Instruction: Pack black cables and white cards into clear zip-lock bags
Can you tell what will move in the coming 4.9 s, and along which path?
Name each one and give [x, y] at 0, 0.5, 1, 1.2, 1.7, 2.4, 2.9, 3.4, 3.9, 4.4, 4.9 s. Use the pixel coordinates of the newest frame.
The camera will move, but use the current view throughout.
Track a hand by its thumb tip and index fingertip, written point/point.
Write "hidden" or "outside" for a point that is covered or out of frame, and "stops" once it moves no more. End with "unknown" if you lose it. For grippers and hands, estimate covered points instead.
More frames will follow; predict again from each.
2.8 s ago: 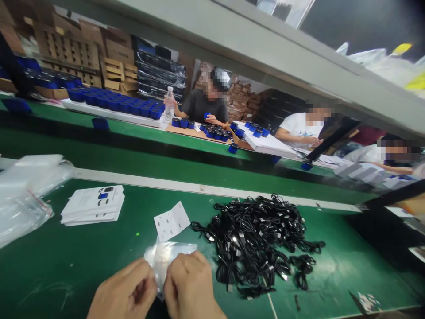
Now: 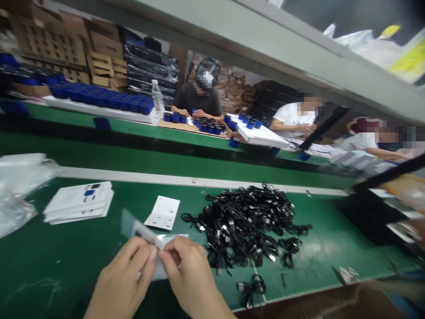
clear zip-lock bag: [138, 232] [144, 240] [149, 247] [147, 247] [152, 243] [157, 243] [168, 244] [153, 287] [152, 277] [162, 269] [165, 267]
folded white instruction card: [147, 235] [149, 239] [152, 242] [148, 243] [154, 236] [159, 238] [167, 237] [149, 278] [150, 279] [161, 273] [165, 270]
coiled black cable: [252, 291] [244, 277] [246, 285] [197, 278] [164, 263] [172, 271] [171, 250] [157, 290] [152, 278] [162, 271] [167, 268]
right hand: [161, 253]/[159, 253] [235, 262]/[246, 282] [248, 297]/[242, 294] [203, 289]/[193, 289] [169, 268]/[159, 255] [169, 277]/[162, 272] [175, 256]/[174, 259] [170, 279]/[168, 290] [174, 260]/[176, 257] [179, 252]/[183, 267] [159, 262]/[160, 269]

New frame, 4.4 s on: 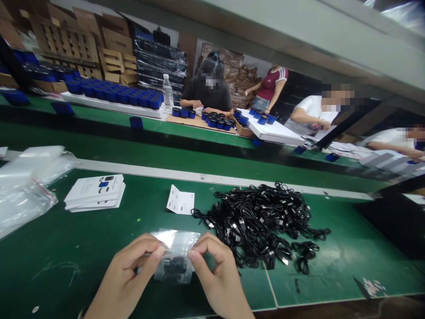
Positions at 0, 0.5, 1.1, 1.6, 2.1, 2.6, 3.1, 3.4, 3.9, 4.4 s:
clear zip-lock bag: [174, 265] [176, 263] [166, 281] [167, 277] [151, 297] hidden hidden hidden hidden hidden
folded white instruction card: [173, 269] [177, 266] [166, 285] [167, 280] [151, 300] hidden hidden hidden hidden hidden
coiled black cable: [175, 267] [179, 264] [167, 283] [168, 280] [152, 298] hidden hidden hidden hidden hidden
clear zip-lock bag: hidden hidden hidden hidden hidden hidden hidden hidden [164, 255] [172, 245]
small stack of clear zip-lock bags: [175, 243] [175, 243] [175, 243] [175, 243] [175, 243] [175, 243] [157, 258] [161, 260] [151, 257] [151, 257]
left hand: [165, 248]/[164, 261] [171, 252]/[172, 267] [164, 248]/[165, 266] [168, 252]/[167, 265] [156, 260]/[159, 274] unknown
right hand: [191, 249]/[195, 265] [170, 257]/[171, 264] [183, 250]/[184, 267] [178, 255]/[176, 272] [163, 266]/[160, 281] [159, 271]/[161, 250] [160, 274]/[150, 280] [184, 258]/[185, 238] [165, 263]/[169, 276] [148, 281]/[159, 283]

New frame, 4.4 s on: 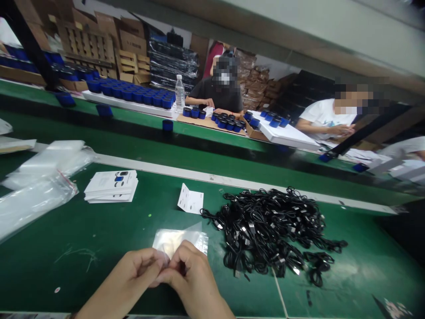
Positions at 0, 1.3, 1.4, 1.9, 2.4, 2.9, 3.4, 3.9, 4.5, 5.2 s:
clear zip-lock bag: [183, 242] [143, 231] [142, 224] [138, 210] [137, 213] [156, 215] [166, 224] [153, 237] [156, 229] [163, 229]
folded white instruction card: [191, 199] [191, 199] [185, 196] [151, 247] [157, 246] [164, 253] [170, 233] [152, 233] [157, 226] [162, 224]
coiled black cable: [211, 217] [211, 217] [211, 217] [211, 217] [211, 217] [211, 217] [211, 217] [204, 213] [177, 246] [175, 240]
left hand: [170, 255]/[168, 277] [135, 242]/[125, 261] [134, 237]/[126, 257] [133, 223]/[134, 234] [132, 224]/[135, 232] [152, 227]/[148, 243] [170, 246]/[170, 255] [168, 242]/[166, 256] [164, 238]/[171, 238] [166, 251]/[172, 251]
right hand: [160, 274]/[171, 278] [171, 217]/[184, 194] [178, 206]/[181, 194] [156, 249]/[155, 245] [155, 246]/[152, 257] [177, 261]/[168, 251] [181, 252]/[176, 266] [193, 226]/[190, 216] [181, 249]/[168, 246] [179, 251]/[173, 250]

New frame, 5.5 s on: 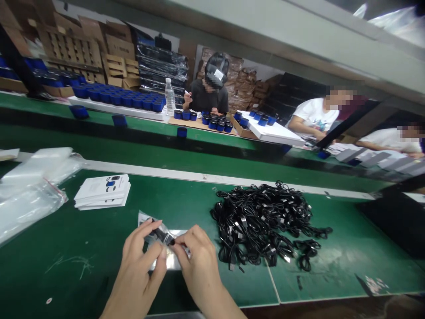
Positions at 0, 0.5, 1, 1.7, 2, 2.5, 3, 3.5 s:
clear zip-lock bag: [154, 230] [160, 243] [162, 234] [164, 233] [165, 235] [160, 246] [169, 257] [171, 259]
folded white instruction card: [153, 228] [158, 242] [159, 235] [161, 232] [161, 234] [157, 247] [169, 260] [171, 262]
coiled black cable: [163, 236] [162, 243] [165, 235] [168, 232] [169, 233] [157, 245] [171, 261] [172, 263]
left hand: [162, 252]/[166, 257] [168, 260]/[174, 261] [150, 236]/[152, 228] [153, 235]/[154, 232] [156, 238]/[158, 237] [162, 240]/[164, 248] [164, 245]/[166, 231] [163, 240]/[166, 250]
right hand: [178, 242]/[171, 245] [179, 243]/[171, 246] [183, 237]/[183, 243] [181, 237]/[177, 240] [180, 236]/[175, 246] [182, 246]/[169, 250] [179, 249]/[177, 253] [190, 241]/[191, 254]

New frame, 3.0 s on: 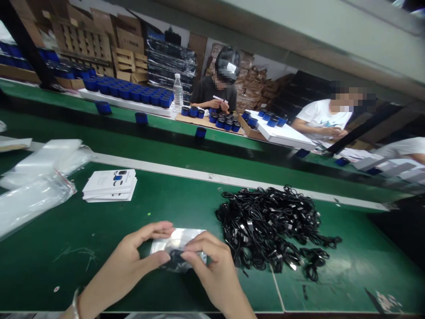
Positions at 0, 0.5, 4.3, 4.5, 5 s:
thin bunch of white instruction cards: hidden hidden [108, 182] [126, 225] [116, 258]
left hand: [169, 244]/[171, 229] [168, 239]/[170, 248] [96, 189]/[114, 180] [100, 244]/[133, 231] [88, 251]/[100, 246]
right hand: [184, 250]/[182, 254] [195, 242]/[196, 256] [152, 225]/[144, 227] [136, 224]/[131, 223] [117, 261]/[125, 237]

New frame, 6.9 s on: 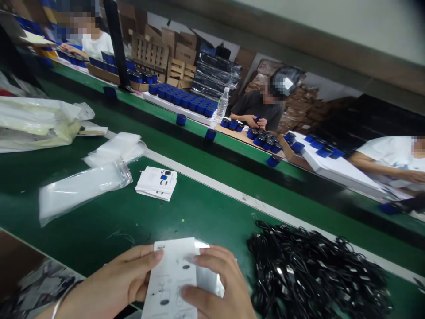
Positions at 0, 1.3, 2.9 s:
thin bunch of white instruction cards: [173, 279] [184, 275] [196, 272]
left hand: [164, 250]/[173, 251] [185, 266]/[188, 266] [189, 272]/[184, 294]
right hand: [191, 293]/[187, 286] [195, 277]/[188, 293] [227, 266]/[202, 282]

